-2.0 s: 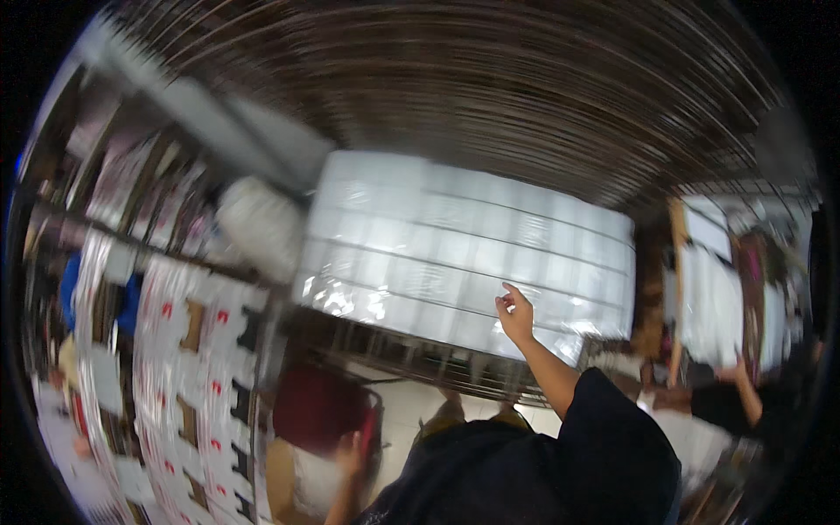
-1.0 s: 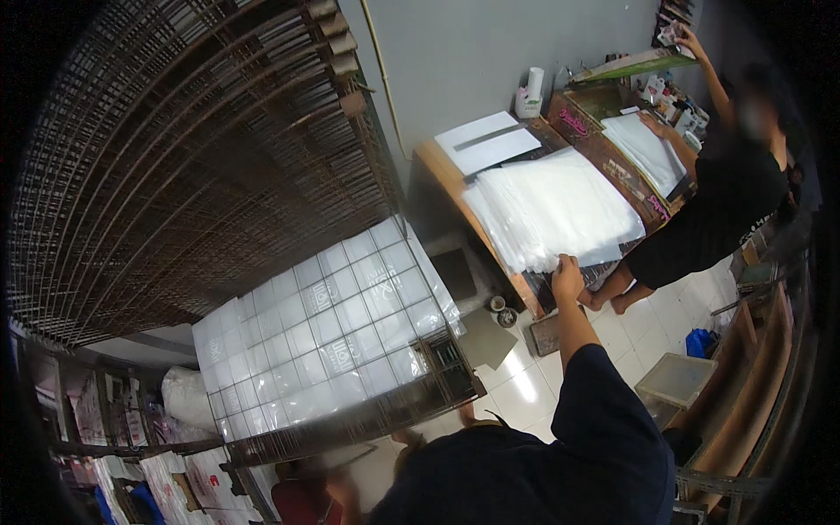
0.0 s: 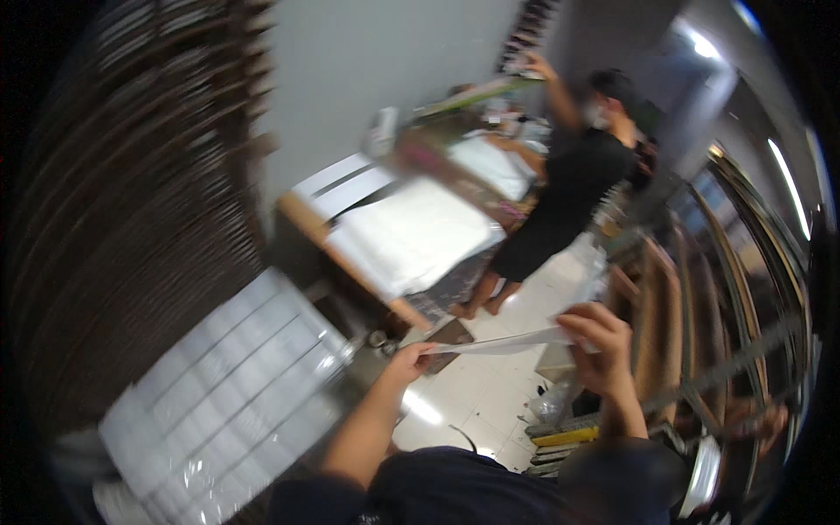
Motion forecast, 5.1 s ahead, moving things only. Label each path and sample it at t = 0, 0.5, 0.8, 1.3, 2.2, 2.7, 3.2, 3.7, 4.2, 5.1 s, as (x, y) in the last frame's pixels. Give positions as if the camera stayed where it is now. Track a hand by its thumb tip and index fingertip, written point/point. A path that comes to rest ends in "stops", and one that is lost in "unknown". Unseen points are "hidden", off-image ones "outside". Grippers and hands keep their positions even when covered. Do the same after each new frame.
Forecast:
translucent plastic bag with white logo: (501, 344) (278, 414) (216, 472) (173, 427) (176, 395) (174, 395) (170, 399) stops
left hand: (435, 345)/(435, 346) (205, 445)/(205, 435) (152, 493)/(149, 479) (147, 488)/(138, 471) outside outside outside outside outside outside
right hand: (576, 344)/(566, 324) (391, 376)/(385, 348) (291, 443)/(273, 427) (243, 398)/(226, 384) (231, 384)/(222, 370) (229, 385)/(222, 371) (229, 385)/(220, 373) (227, 384)/(218, 371) (232, 382)/(224, 370) (430, 423)/(433, 412)

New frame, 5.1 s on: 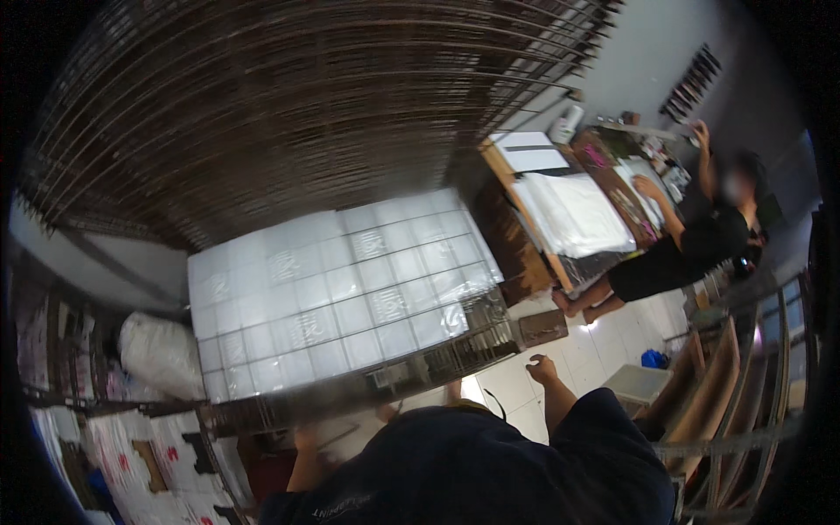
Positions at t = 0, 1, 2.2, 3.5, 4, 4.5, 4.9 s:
translucent plastic bag with white logo: hidden (576, 211) (648, 278) (378, 254) (371, 250) stops
left hand: (314, 427)/(308, 426) (340, 447)/(337, 453) (568, 269)/(574, 289) (340, 334)/(325, 346) (367, 418)/(356, 424) (370, 429)/(358, 435) (380, 444)/(365, 449)
right hand: (526, 368)/(530, 359) (595, 265)/(576, 254) (694, 271)/(690, 251) (442, 252)/(442, 240) (432, 250)/(434, 235) (433, 244)/(433, 229) (429, 245)/(433, 227)

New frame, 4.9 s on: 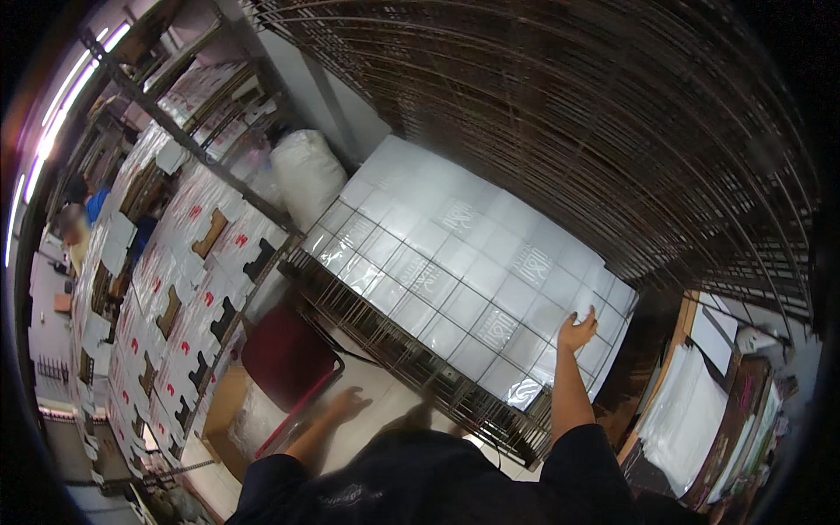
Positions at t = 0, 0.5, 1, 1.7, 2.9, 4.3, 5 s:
translucent plastic bag with white logo: hidden hidden (745, 475) hidden (699, 445) (325, 232) (356, 233)
left hand: (371, 402)/(359, 391) (381, 403)/(370, 391) (401, 393)/(401, 383) (397, 389)/(395, 377) (553, 447)/(549, 437) (274, 241)/(272, 228) (305, 251)/(303, 243)
right hand: (575, 317)/(592, 308) (564, 417)/(571, 409) (638, 466)/(639, 462) (682, 442)/(678, 424) (731, 471)/(742, 464) (428, 276)/(435, 265) (411, 284)/(417, 282)

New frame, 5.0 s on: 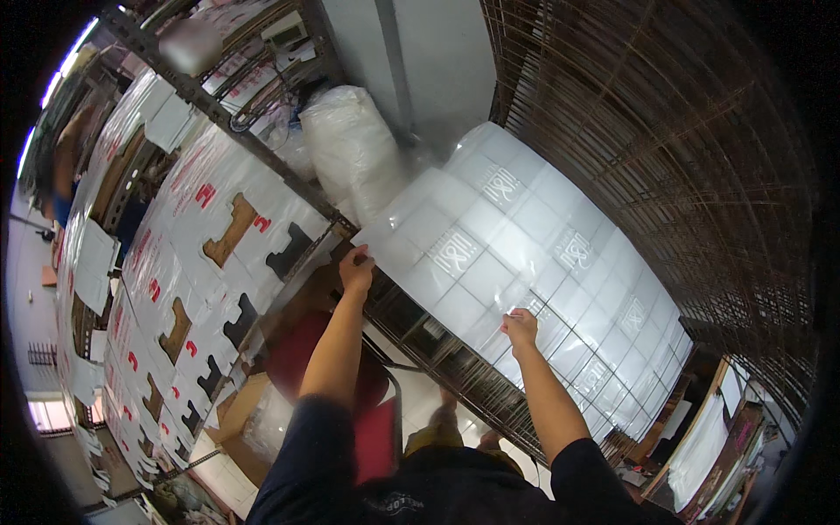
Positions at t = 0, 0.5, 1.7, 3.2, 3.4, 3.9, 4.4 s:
left hand: (371, 261)/(366, 248) (366, 286)/(356, 280) (414, 372)/(411, 364) (528, 450)/(531, 436) (539, 460)/(540, 444) (511, 455)/(502, 440) (588, 462)/(591, 460)
right hand: (504, 316)/(509, 313) (497, 308)/(501, 305) (570, 390)/(576, 386) (664, 475)/(671, 470) (692, 476)/(698, 471) unknown

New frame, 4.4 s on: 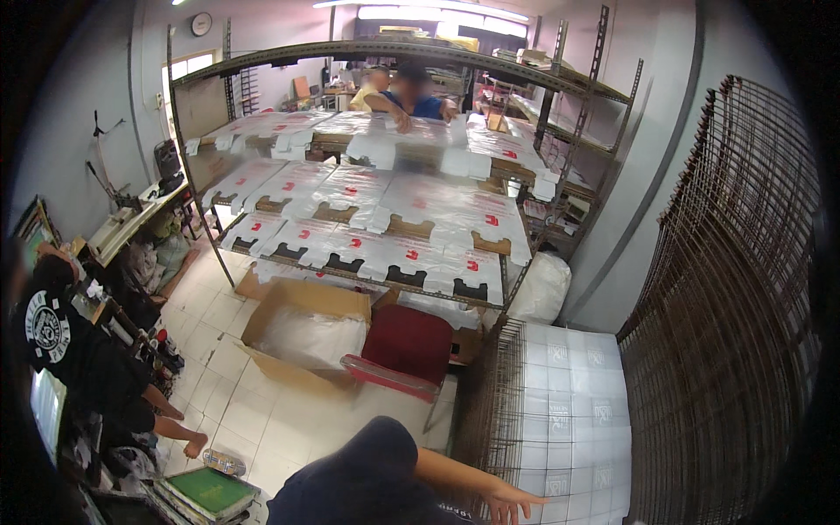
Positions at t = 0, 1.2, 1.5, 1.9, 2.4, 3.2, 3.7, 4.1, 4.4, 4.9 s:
translucent plastic bag with white logo: hidden (564, 502) (573, 436) (560, 419) (552, 421) (554, 419) (557, 414) (558, 411) stops
left hand: (538, 500)/(527, 519) (545, 418)/(546, 417) (564, 366)/(561, 366) (532, 371)/(530, 370) (522, 377)/(521, 369) (520, 378)/(519, 367) (517, 375)/(518, 364) (517, 372)/(517, 363) (515, 370)/(514, 354) (466, 410)/(468, 403)
right hand: outside outside/(621, 512) (614, 482)/(621, 473) (549, 480)/(556, 477) (539, 481)/(544, 479) (539, 482)/(544, 480) (541, 479)/(545, 476) (539, 477)/(542, 474) (540, 478)/(545, 478) outside

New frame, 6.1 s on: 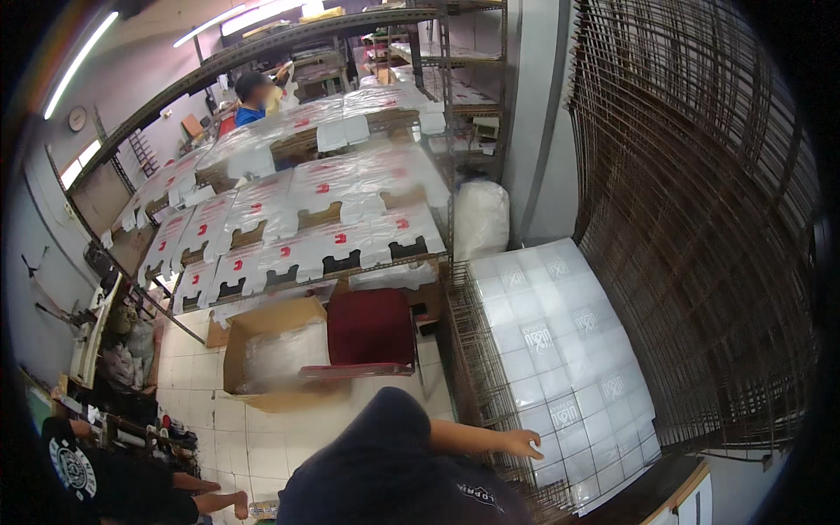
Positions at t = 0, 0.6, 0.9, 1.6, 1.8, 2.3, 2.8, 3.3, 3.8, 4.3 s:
translucent plastic bag with white logo: hidden (630, 481) (623, 498) (604, 425) (581, 415) (557, 418) (556, 415) (559, 411) stops
left hand: (541, 457)/(535, 446) (548, 405)/(548, 450) (544, 451)/(542, 470) (559, 353)/(564, 341) (525, 367)/(529, 358) (499, 378)/(503, 374) (500, 375)/(503, 372) (498, 371)/(501, 364) (466, 388)/(469, 383) (574, 496)/(570, 482)
right hand: outside (687, 478)/(685, 475) (679, 502)/(677, 499) (633, 497)/(639, 487) (585, 493)/(591, 485) (558, 484)/(565, 479) (558, 482)/(565, 478) (562, 480)/(568, 479) outside outside

